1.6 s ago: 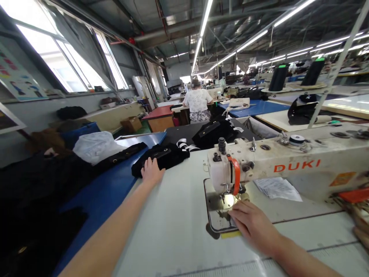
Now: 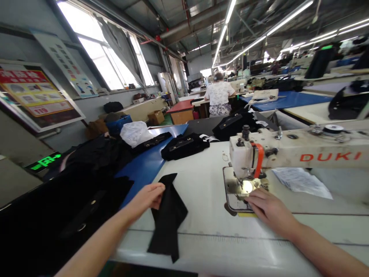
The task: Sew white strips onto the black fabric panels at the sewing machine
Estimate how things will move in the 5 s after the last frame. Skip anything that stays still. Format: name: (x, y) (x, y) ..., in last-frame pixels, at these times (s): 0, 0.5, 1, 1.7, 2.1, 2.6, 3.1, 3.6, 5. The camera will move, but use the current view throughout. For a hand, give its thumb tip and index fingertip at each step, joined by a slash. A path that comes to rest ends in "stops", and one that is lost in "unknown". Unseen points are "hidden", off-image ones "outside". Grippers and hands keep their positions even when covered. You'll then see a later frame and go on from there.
black fabric panel with gold rings: (167, 215) (218, 195) (200, 200) (204, 196) (202, 200) stops
white label strip: hidden hidden hidden hidden (236, 217) (225, 199) (224, 200) (225, 193) (225, 190)
left hand: (169, 188)/(163, 194) (220, 196)/(224, 186) (215, 206)/(213, 191) (225, 205)/(219, 188) (246, 218)/(244, 214) (230, 202)/(228, 201) (227, 201)/(225, 194) (231, 196)/(235, 198) (233, 195)/(237, 196)
right hand: (250, 202)/(244, 203) (253, 195)/(247, 196) (301, 182)/(294, 180) (307, 182)/(301, 184) (247, 220)/(242, 217) (238, 203)/(240, 205) (235, 197)/(239, 199) (243, 197)/(238, 195) (244, 219)/(239, 212)

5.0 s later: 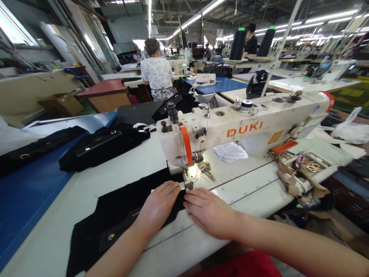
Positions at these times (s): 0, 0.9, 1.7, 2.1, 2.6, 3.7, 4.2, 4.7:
black fabric panel with gold rings: (128, 222) (138, 210) (140, 207) (140, 204) (127, 217) (95, 147) (99, 146) (99, 146)
white label strip: (168, 189) (174, 181) (176, 180) (174, 176) (167, 185) (123, 129) stops
left hand: (176, 193)/(182, 191) (184, 191)/(189, 180) (185, 188)/(188, 177) (184, 184)/(187, 174) (176, 195)/(180, 181) (114, 168)/(108, 158) outside outside
right hand: (188, 215)/(184, 209) (191, 182)/(192, 183) (192, 180)/(191, 181) (192, 181)/(191, 180) (194, 182)/(193, 184) (194, 188)/(189, 193) (193, 194)/(188, 195) (193, 193)/(189, 195)

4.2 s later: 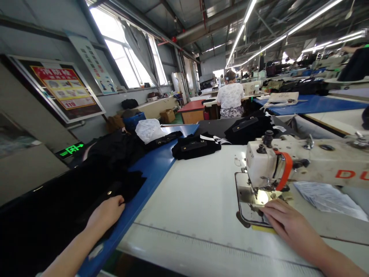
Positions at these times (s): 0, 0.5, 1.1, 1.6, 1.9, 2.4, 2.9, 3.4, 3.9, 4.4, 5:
black fabric panel with gold rings: (110, 199) (103, 210) (146, 213) (217, 205) (212, 207) (212, 201) (217, 206) stops
white label strip: hidden hidden hidden hidden hidden hidden hidden (315, 205) (269, 220) (242, 207) (240, 202)
white label strip: hidden hidden hidden hidden hidden hidden hidden hidden (287, 222) (306, 191) (327, 198)
left hand: (121, 201)/(122, 206) (115, 192)/(114, 204) (156, 191)/(153, 195) (230, 199)/(231, 188) (236, 213)/(234, 195) (237, 203)/(230, 187) (249, 213)/(246, 196) (285, 228)/(279, 218) (280, 224)/(270, 227) (245, 205)/(240, 211) (240, 198)/(236, 203)
right hand: (266, 215)/(259, 213) (266, 214)/(260, 214) (267, 214)/(260, 214) (278, 207)/(269, 206) (333, 199)/(322, 195) (337, 200)/(330, 201) (331, 200)/(323, 202) (323, 209)/(314, 208) (288, 220)/(281, 212) (314, 194)/(311, 198) (264, 225)/(258, 217)

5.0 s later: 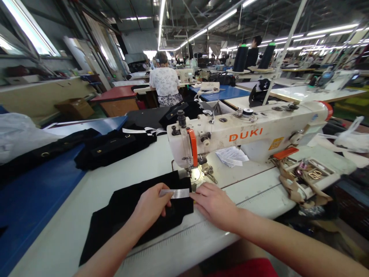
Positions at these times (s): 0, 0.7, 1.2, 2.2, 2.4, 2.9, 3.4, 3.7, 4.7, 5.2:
black fabric panel with gold rings: (137, 215) (139, 214) (140, 213) (140, 212) (140, 213) (144, 209) (147, 200) (148, 201) (138, 211) (87, 240)
white label strip: (175, 193) (174, 193) (176, 191) (176, 192) (176, 191) (178, 185) (179, 179) (179, 179) (172, 185) (142, 202)
left hand: (173, 190)/(171, 196) (178, 198)/(186, 196) (182, 196)/(189, 194) (181, 198)/(190, 195) (181, 200)/(190, 195) (188, 199)/(190, 185) (190, 191)/(192, 178) (190, 191)/(192, 179) (183, 196)/(185, 182) (104, 236)/(114, 219)
right hand: (195, 205)/(190, 200) (195, 204)/(191, 201) (196, 212)/(190, 207) (197, 204)/(191, 202) (195, 197)/(191, 194) (195, 189)/(194, 188) (196, 181)/(194, 182) (196, 182)/(194, 182) (199, 182)/(196, 183) (198, 188)/(194, 191)

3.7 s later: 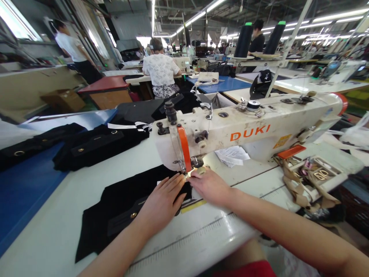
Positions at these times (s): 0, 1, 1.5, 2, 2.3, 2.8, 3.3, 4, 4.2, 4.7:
black fabric panel with gold rings: (135, 209) (123, 221) (64, 255) (87, 176) (96, 144) stops
black fabric panel with gold rings: hidden hidden outside outside outside hidden hidden (126, 222) (125, 223) (122, 224)
white label strip: (174, 180) (165, 186) (132, 206) (125, 151) (121, 124) stops
left hand: (185, 195)/(187, 180) (176, 201)/(179, 184) (83, 252)/(97, 230) unknown
right hand: (191, 184)/(190, 184) (195, 185)/(192, 186) (194, 193)/(189, 195) (196, 190)/(189, 193) (195, 195)/(188, 197) (195, 198)/(188, 199) (195, 197)/(189, 199) (198, 190)/(191, 192) (211, 180)/(203, 179) (238, 163)/(236, 167)

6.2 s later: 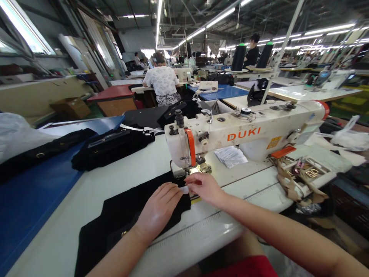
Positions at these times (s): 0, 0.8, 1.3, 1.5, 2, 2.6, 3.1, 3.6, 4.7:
black fabric panel with gold rings: (133, 223) (134, 220) (135, 221) (136, 221) (138, 217) (145, 204) (147, 203) (146, 203) (125, 226)
white label strip: (176, 191) (172, 190) (172, 190) (173, 190) (174, 187) (178, 179) (178, 178) (178, 178) (165, 199)
left hand: (178, 198)/(186, 194) (176, 195)/(183, 193) (177, 196)/(184, 193) (176, 197)/(184, 192) (184, 198)/(188, 188) (188, 188)/(191, 179) (188, 187)/(190, 178) (188, 186)/(190, 178) (144, 253)/(149, 216)
right hand: (187, 185)/(183, 183) (191, 209)/(188, 208) (191, 200)/(190, 201) (190, 193)/(190, 192) (191, 190)/(192, 190) (194, 181)/(194, 183) (194, 182)/(194, 182) (195, 183)/(194, 183) (196, 187)/(194, 190)

